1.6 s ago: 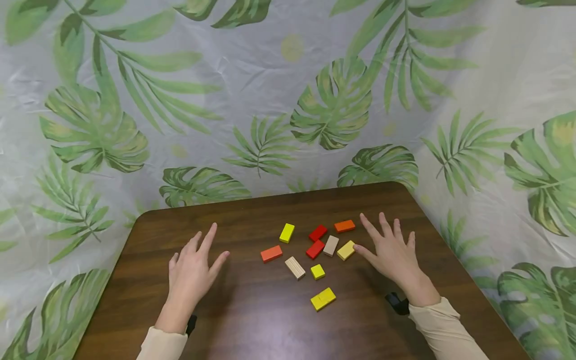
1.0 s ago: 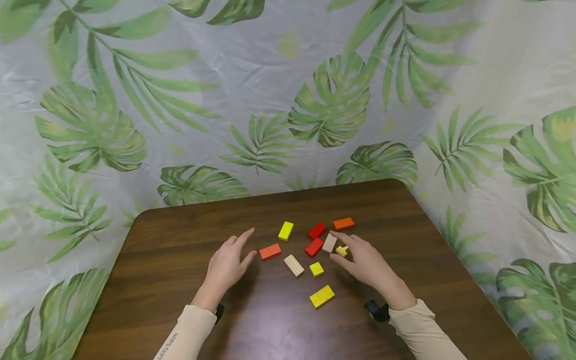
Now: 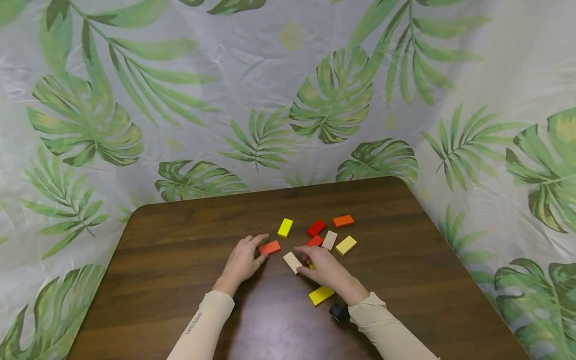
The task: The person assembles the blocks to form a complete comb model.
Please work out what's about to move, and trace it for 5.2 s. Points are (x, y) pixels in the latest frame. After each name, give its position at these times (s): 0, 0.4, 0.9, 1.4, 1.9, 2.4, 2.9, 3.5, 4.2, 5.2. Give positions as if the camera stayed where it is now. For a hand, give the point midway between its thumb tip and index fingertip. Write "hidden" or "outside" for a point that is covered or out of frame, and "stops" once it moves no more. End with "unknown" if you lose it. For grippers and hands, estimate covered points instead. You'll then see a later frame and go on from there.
coral-orange rectangular block: (270, 248) (267, 249) (265, 253) (266, 253) (266, 253) (247, 234) (251, 232) stops
striped natural wood block: (293, 262) (293, 262) (292, 263) (289, 261) (288, 261) (287, 261) (287, 260) (287, 260) (279, 261) (258, 255)
left hand: (275, 244) (275, 247) (274, 251) (271, 253) (272, 253) (254, 234) stops
right hand: (301, 258) (298, 262) (298, 262) (295, 260) (293, 261) (294, 261) (294, 261) (295, 260) (288, 261) (267, 255)

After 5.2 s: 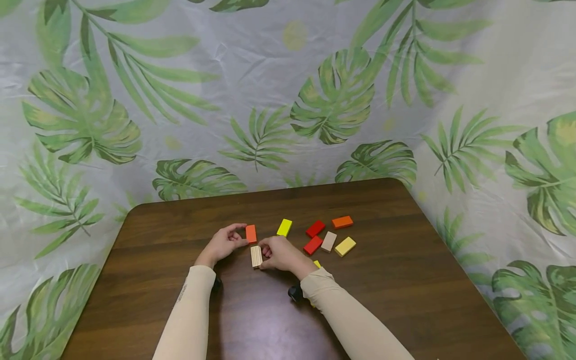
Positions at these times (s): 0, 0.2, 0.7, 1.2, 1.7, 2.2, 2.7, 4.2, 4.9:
right hand: (265, 256) (264, 255) (263, 252) (262, 253) (262, 252) (264, 251) (269, 250) (292, 228) (292, 227)

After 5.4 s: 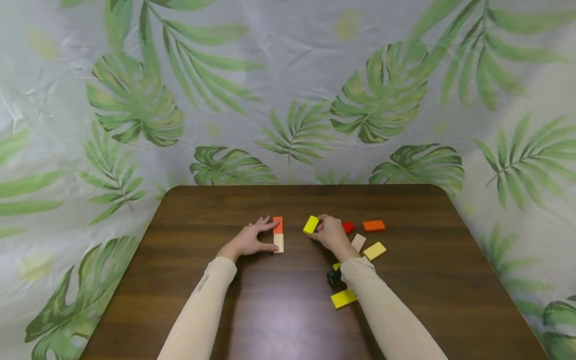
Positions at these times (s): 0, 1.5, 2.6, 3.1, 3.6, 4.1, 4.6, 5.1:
bright yellow rectangular block: (311, 225) (289, 254) (282, 261) stops
right hand: (319, 226) (298, 255) (291, 261) stops

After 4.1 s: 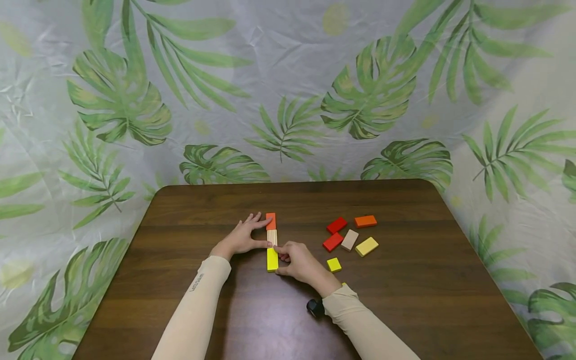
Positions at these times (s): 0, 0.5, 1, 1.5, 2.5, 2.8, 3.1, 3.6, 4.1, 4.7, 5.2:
right hand: (280, 258) (280, 258) (281, 258) (280, 258) (317, 250) (333, 255) (340, 262) (344, 267) (341, 265) stops

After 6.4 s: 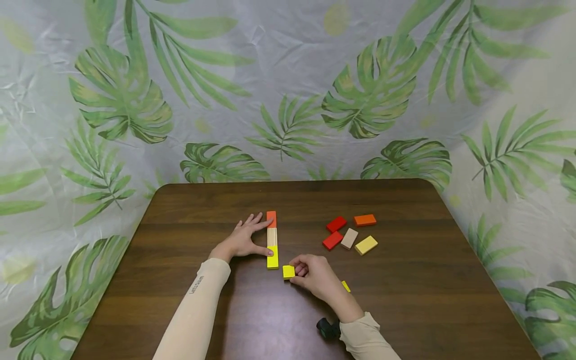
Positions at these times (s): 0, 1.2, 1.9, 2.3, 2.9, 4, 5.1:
small yellow square block: (289, 272) (274, 272) stops
right hand: (296, 273) (283, 273) (281, 275) (281, 275) (280, 272) (304, 265) (340, 281)

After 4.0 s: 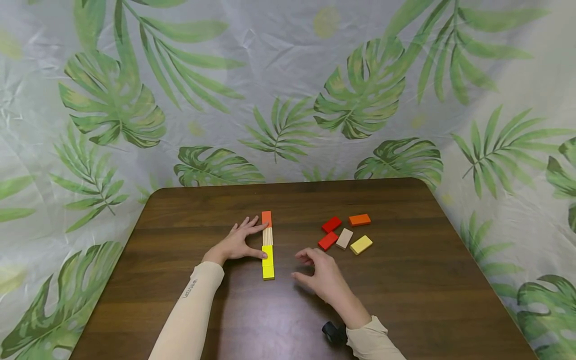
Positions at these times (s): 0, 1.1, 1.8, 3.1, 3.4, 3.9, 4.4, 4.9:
yellow rectangular block with dark specks: (334, 290) (334, 290) (333, 289) (330, 284) (329, 285) (324, 283) (304, 286) (281, 292)
right hand: (301, 266) (336, 280) (331, 282) (338, 287) (337, 287) (332, 286) (313, 288) (290, 294)

